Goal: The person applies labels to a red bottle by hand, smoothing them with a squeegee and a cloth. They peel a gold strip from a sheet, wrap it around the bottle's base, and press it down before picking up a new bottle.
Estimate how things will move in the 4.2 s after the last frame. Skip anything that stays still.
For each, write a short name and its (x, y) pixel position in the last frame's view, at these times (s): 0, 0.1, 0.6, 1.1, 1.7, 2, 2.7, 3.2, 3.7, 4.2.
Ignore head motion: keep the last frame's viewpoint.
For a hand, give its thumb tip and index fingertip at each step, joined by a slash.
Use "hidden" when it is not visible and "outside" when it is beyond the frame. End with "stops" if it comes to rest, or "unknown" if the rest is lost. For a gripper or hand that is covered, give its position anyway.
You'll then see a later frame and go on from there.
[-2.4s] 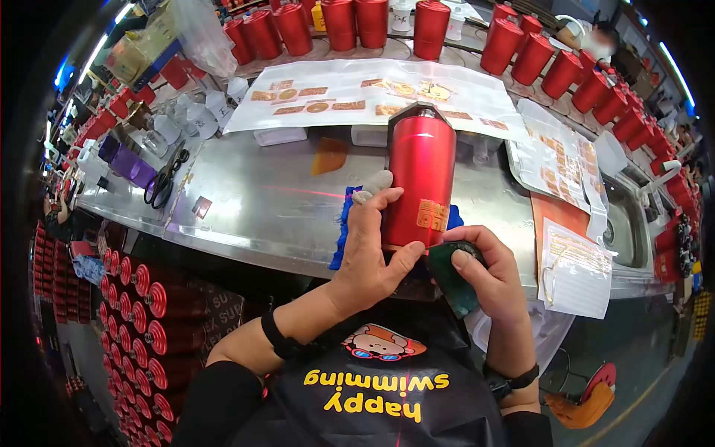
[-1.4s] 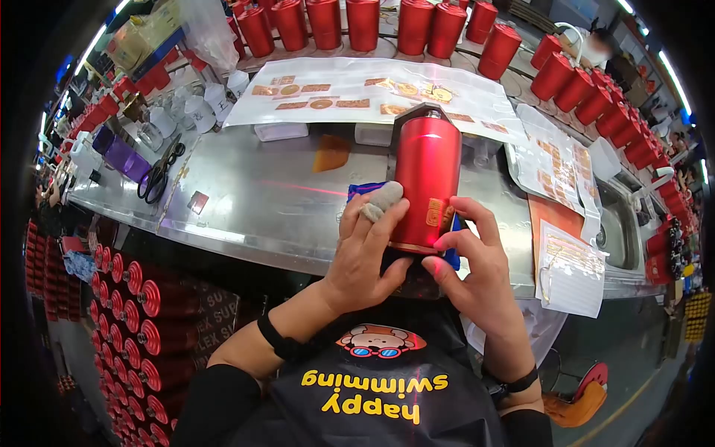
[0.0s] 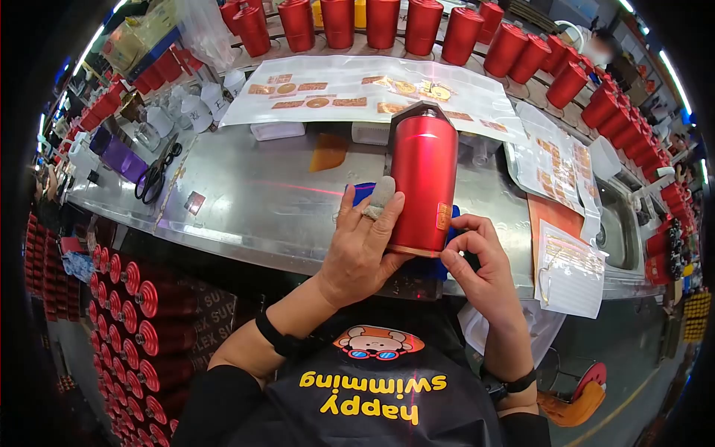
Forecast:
green squeegee: (469, 261) (470, 262) (464, 279) (455, 277) stops
left hand: (415, 254)/(401, 192) (411, 257)/(395, 194) (413, 246)/(387, 183) (422, 246)/(388, 181) (424, 247)/(387, 180) (424, 248)/(387, 181) (405, 233)/(387, 182) (406, 238)/(386, 186) stops
right hand: (444, 255)/(448, 255) (444, 255)/(449, 254) (468, 261)/(461, 241) (458, 260)/(450, 243) stops

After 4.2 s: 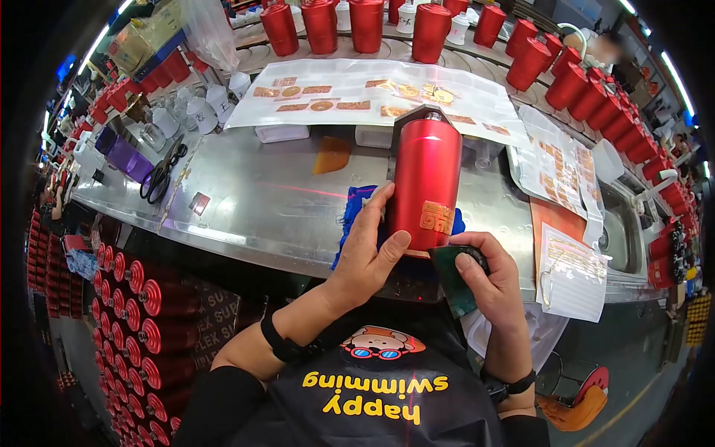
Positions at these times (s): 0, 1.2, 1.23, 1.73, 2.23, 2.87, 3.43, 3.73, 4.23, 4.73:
green squeegee: (456, 277) (459, 280) (459, 280) (456, 281) (460, 281) (464, 281) (471, 282) (473, 272) (427, 271) (426, 269)
left hand: (412, 240)/(388, 188) (424, 248)/(389, 188) stops

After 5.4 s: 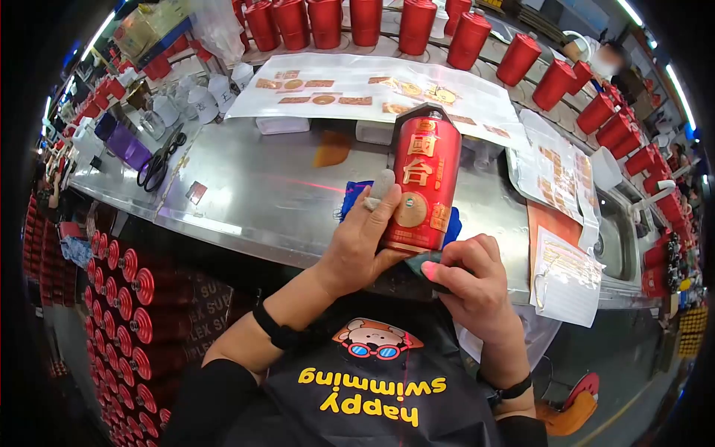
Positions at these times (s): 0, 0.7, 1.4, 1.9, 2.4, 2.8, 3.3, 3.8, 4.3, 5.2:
green squeegee: (423, 267) (431, 268) (436, 270) (495, 264) hidden hidden hidden hidden hidden hidden
left hand: (411, 254)/(406, 188) (416, 254)/(412, 190) (419, 252)/(405, 180) (417, 251)/(399, 182) (424, 254)/(409, 179) (420, 257)/(404, 185) (422, 254)/(411, 178) (422, 245)/(410, 176) (395, 192)/(413, 194) (417, 254)/(407, 178)
right hand: (440, 288)/(432, 272) (445, 290)/(436, 266) (443, 289)/(436, 267) (492, 268)/(502, 241) (584, 215)/(575, 198) (516, 132)/(498, 129) (531, 132)/(514, 124) (547, 142)/(543, 138) (522, 141)/(529, 134) (535, 116)/(538, 113)

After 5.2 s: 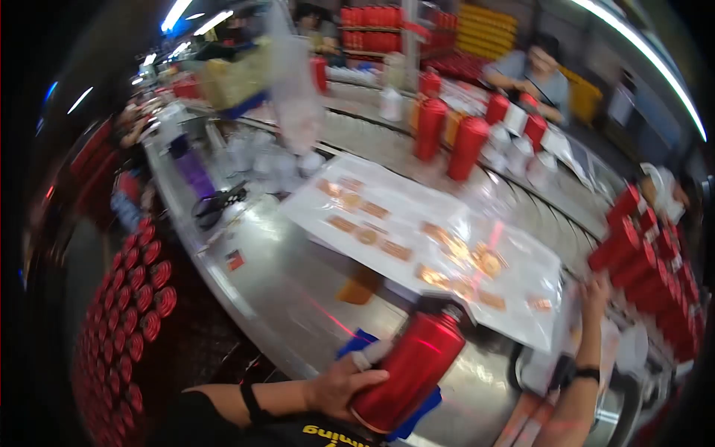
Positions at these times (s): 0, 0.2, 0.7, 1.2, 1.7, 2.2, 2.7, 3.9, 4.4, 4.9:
red bottle with gold labels: (411, 370) (409, 372) (397, 377) (381, 382) (402, 375) (404, 374) (400, 373) (407, 374) stops
small lettered decal: hidden hidden hidden (550, 332) (474, 379) (421, 398) (428, 362) (430, 365) stops
left hand: (375, 420)/(387, 373) (378, 418)/(387, 376) (381, 427)/(387, 379) (369, 426)/(370, 365) (374, 427)/(379, 356) (373, 427)/(383, 347) (414, 387)/(407, 310) (418, 362)/(417, 307) (413, 359)/(416, 306) (411, 354)/(416, 307)
right hand: (583, 287)/(587, 285) (586, 285)/(591, 285) (569, 316)/(575, 318) (553, 330)/(559, 322) (478, 388)/(488, 387) (424, 402)/(438, 397) (429, 368)/(442, 365) (454, 375)/(470, 348) (446, 380)/(468, 349) (447, 378)/(470, 348)

